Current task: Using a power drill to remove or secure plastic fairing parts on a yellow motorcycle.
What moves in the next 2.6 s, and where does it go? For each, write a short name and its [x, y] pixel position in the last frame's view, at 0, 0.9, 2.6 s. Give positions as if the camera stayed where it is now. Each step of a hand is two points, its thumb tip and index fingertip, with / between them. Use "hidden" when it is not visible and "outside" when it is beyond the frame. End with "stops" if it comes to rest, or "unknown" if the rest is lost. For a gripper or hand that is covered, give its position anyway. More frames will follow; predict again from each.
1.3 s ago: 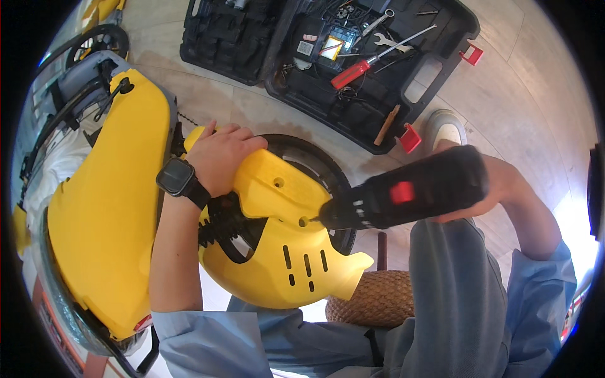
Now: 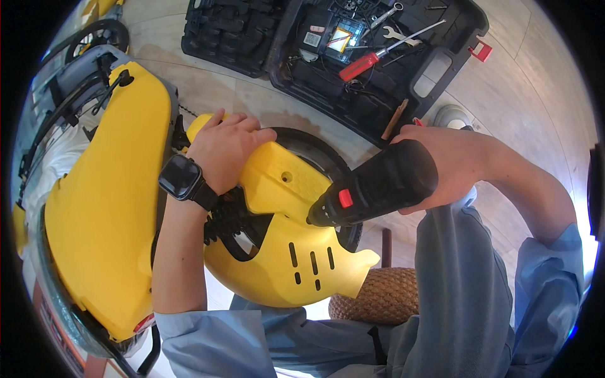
black cordless power drill: [375, 186] [377, 175] [386, 167]
right hand: [405, 225]/[385, 168] [407, 198]/[396, 178] [415, 203]/[396, 177]

